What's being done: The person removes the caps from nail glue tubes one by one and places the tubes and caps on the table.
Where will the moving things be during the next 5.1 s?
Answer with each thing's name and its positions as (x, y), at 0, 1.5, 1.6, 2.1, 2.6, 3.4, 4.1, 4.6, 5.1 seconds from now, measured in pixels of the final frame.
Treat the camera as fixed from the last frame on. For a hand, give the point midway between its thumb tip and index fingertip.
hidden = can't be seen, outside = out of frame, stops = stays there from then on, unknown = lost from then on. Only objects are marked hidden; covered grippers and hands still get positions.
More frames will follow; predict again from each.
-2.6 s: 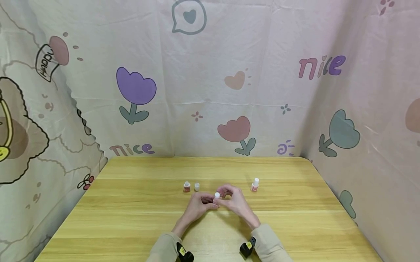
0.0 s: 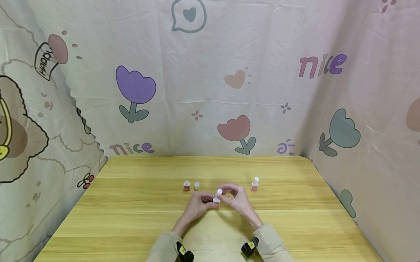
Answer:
white glue cap with brush: (219, 192) (224, 188) (225, 187) stops
right hand: (214, 195) (220, 191) (220, 190) (223, 187) (224, 185) (226, 187) (224, 188) stops

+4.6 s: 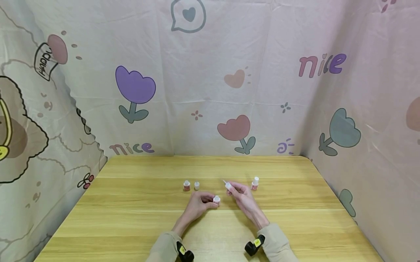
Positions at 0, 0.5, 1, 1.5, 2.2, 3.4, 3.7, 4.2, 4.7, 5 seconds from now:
small nail glue bottle with pink label: (217, 200) (217, 200) (216, 200) (216, 198) (216, 193) (216, 186) stops
left hand: (214, 205) (214, 205) (214, 204) (214, 201) (213, 195) (214, 189) stops

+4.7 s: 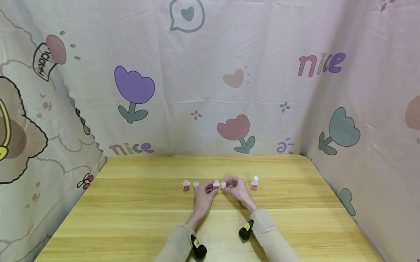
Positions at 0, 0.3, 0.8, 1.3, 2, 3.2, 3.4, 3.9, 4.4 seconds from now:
left hand: (214, 187) (213, 188) (210, 188) (208, 189) (209, 191) (235, 192) (239, 190) (247, 186) (253, 186)
right hand: (220, 188) (220, 188) (221, 188) (223, 189) (231, 191) (257, 190) (259, 190) (263, 190) (264, 190)

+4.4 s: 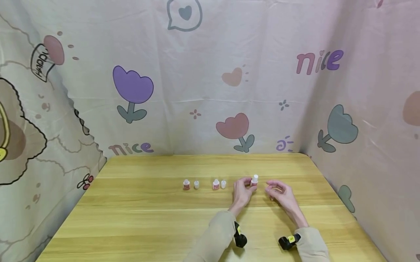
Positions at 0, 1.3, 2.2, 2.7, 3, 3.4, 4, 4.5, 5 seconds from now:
nail glue bottle with white cap: (255, 181) (251, 187) (236, 196) (228, 199) (224, 200) stops
left hand: (252, 185) (249, 191) (234, 201) (227, 204) (222, 205) stops
right hand: (264, 188) (258, 187) (245, 190) (236, 194) (231, 197) (225, 199) (220, 200) stops

